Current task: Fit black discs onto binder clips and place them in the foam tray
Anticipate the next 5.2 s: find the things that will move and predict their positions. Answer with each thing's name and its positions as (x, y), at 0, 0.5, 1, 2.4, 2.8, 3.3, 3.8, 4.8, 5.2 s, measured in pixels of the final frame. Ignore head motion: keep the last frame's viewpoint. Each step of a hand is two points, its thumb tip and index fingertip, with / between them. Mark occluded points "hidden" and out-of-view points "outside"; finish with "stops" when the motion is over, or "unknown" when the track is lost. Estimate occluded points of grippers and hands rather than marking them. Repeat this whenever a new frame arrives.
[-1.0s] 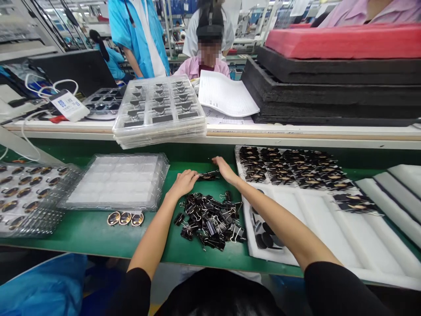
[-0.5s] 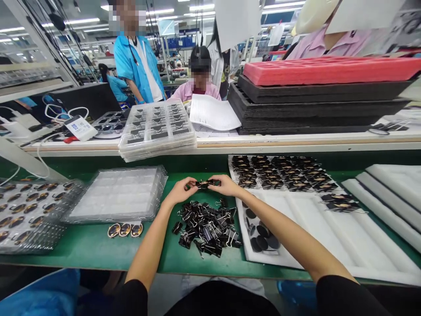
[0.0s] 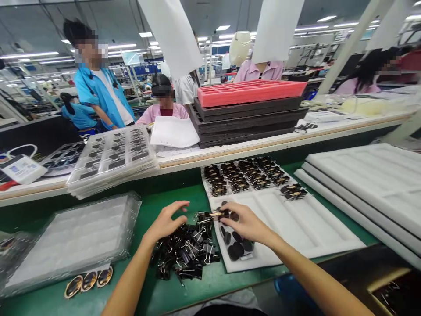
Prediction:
gold watch case clamped with disc and binder clips: (215, 214) (305, 193) (303, 200) hidden (297, 205) stops
round gold watch case: (105, 276) hidden hidden (108, 281) (115, 283) (175, 205) (178, 208) stops
black disc: hidden hidden hidden (210, 212) (209, 212) (180, 200) (178, 207) stops
left hand: (187, 215)/(188, 204) (173, 200)/(172, 201) (174, 201)/(172, 202) (115, 279)/(103, 275) (118, 283)/(111, 282) (177, 212)/(175, 205) (180, 214)/(179, 197) stops
right hand: (223, 218)/(221, 214) (318, 193)/(314, 190) (308, 200)/(308, 196) (208, 215)/(213, 211) (209, 212)/(212, 208) (186, 201)/(181, 203) (184, 210)/(179, 212) (191, 203)/(199, 207) (190, 189)/(190, 187)

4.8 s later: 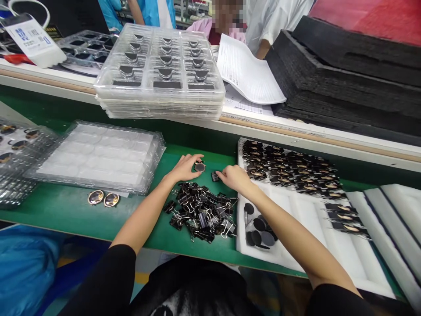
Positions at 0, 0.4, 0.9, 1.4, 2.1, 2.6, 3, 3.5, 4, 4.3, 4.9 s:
round gold watch case: (200, 168) (200, 170) (203, 174) (209, 175) (210, 176) (201, 172) (200, 171) (199, 171) (200, 170) (201, 170) (203, 167)
black disc: (200, 167) (200, 169) (204, 174) (209, 175) (210, 175) (200, 171) (199, 170) (199, 170) (200, 169) (201, 169) (204, 167)
black binder clip: (215, 176) (215, 175) (217, 176) (217, 176) (216, 174) (203, 166) (195, 167) (195, 165) (195, 167) (196, 166) (198, 167)
black binder clip: hidden hidden hidden hidden hidden (232, 197) (234, 199) (232, 178) (212, 167) stops
left hand: (200, 172)/(204, 158) (202, 174)/(204, 157) (206, 180)/(208, 163) (211, 182)/(214, 165) (211, 183)/(215, 166) (195, 175)/(208, 162) (196, 175)/(198, 160) (193, 170)/(197, 164) (190, 170)/(194, 165) (190, 170)/(194, 165) (196, 171)/(196, 166)
right hand: (218, 170)/(225, 178) (220, 155)/(219, 152) (226, 163)/(223, 154) (226, 163)/(223, 155) (227, 159)/(224, 154) (232, 201)/(230, 200) (236, 200)/(231, 194) (231, 178)/(226, 179) (215, 154)/(211, 150) (220, 148)/(216, 147) (222, 156)/(220, 146)

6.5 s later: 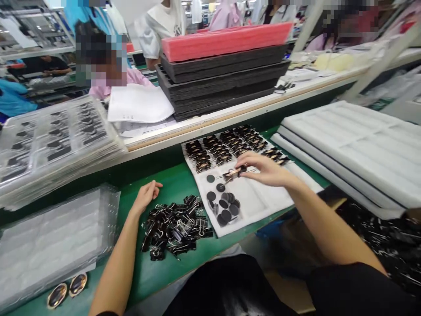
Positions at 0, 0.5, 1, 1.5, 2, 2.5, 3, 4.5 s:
round gold watch case: (234, 172) (285, 168) stops
round gold watch case: (78, 284) (78, 284) (78, 284) (85, 287) (92, 292) (160, 189) (162, 189) (166, 190)
black disc: (234, 170) (285, 167) hidden hidden hidden hidden hidden hidden
black disc: hidden hidden hidden (219, 200) (187, 197) (164, 189) stops
black binder clip: (228, 176) (279, 171) hidden hidden hidden hidden hidden hidden
black binder clip: (241, 169) (290, 165) hidden hidden hidden hidden hidden hidden
left hand: (157, 179)/(161, 186) (160, 182)/(162, 186) (161, 183)/(163, 188) (104, 262)/(102, 265) (102, 290)/(86, 290) (166, 193)/(159, 186) (166, 193)/(164, 183) (168, 194)/(164, 181)
right hand: (240, 175)/(235, 169) (289, 168)/(287, 164) (245, 174)/(241, 171) (217, 201)/(219, 197) (188, 199)/(190, 196) (170, 187)/(166, 191) (173, 188)/(167, 192) (181, 189)/(176, 186)

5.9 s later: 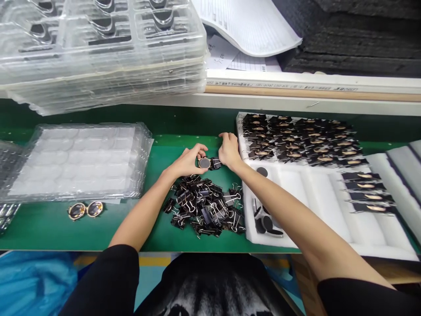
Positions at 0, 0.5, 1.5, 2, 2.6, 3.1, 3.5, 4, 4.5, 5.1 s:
round gold watch case: (205, 164) (208, 164) (205, 160) (207, 159) (208, 159) (212, 159) (213, 158) (208, 160) (215, 163) (392, 221)
black disc: (205, 163) (208, 164) (205, 159) (207, 158) (208, 158) (212, 158) (213, 158) (208, 158) (216, 161) (396, 220)
black binder clip: (215, 163) (215, 163) (198, 159) (198, 156) (201, 157) (206, 159) (207, 158) (203, 160) (210, 164) (378, 218)
black binder clip: hidden hidden (230, 201) (218, 160) (218, 158) (219, 158) (219, 157) (215, 158) (222, 162) (411, 225)
left hand: (205, 170)/(207, 152) (212, 172)/(211, 153) (202, 165)/(210, 155) (202, 163)/(198, 152) (204, 164)/(204, 154) (210, 164)/(210, 154) (210, 163)/(210, 154) (210, 154)/(204, 162) (216, 166)/(211, 159) (205, 145)/(203, 143)
right hand: (224, 145)/(218, 137) (224, 146)/(219, 137) (236, 201)/(238, 203) (220, 158)/(224, 162) (218, 135)/(221, 130) (221, 136)/(221, 132) (220, 132)/(218, 133) (214, 163)/(212, 156) (224, 169)/(220, 162) (409, 228)/(395, 217)

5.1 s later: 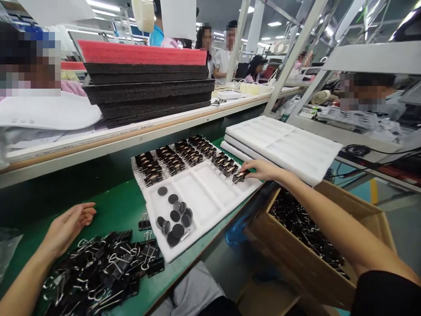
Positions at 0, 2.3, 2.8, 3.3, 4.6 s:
round gold watch case: outside outside outside outside (105, 220)
black disc: hidden hidden hidden (129, 203) (103, 220)
left hand: (88, 206)/(94, 205) outside outside outside (103, 219)/(99, 206)

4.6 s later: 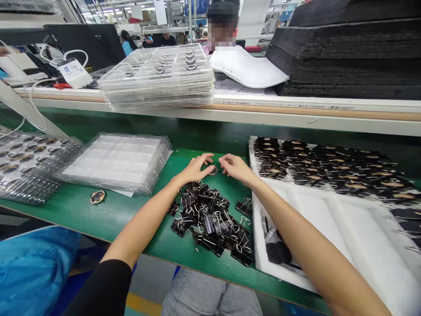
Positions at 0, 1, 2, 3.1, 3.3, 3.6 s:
black binder clip: hidden (226, 174) (227, 175) (219, 168) (215, 166) (213, 168)
black binder clip: (243, 207) (243, 207) (243, 207) (244, 205) (231, 181) (231, 178)
left hand: (213, 169)/(214, 156) (212, 174)/(215, 159) (217, 178)/(221, 158) (212, 171)/(215, 169) (213, 169)/(212, 168) (209, 167)/(215, 165)
right hand: (218, 161)/(218, 164) (237, 160)/(224, 153) (232, 152)/(235, 149) (250, 201)/(242, 202) (237, 180)/(235, 183) (230, 170)/(233, 172)

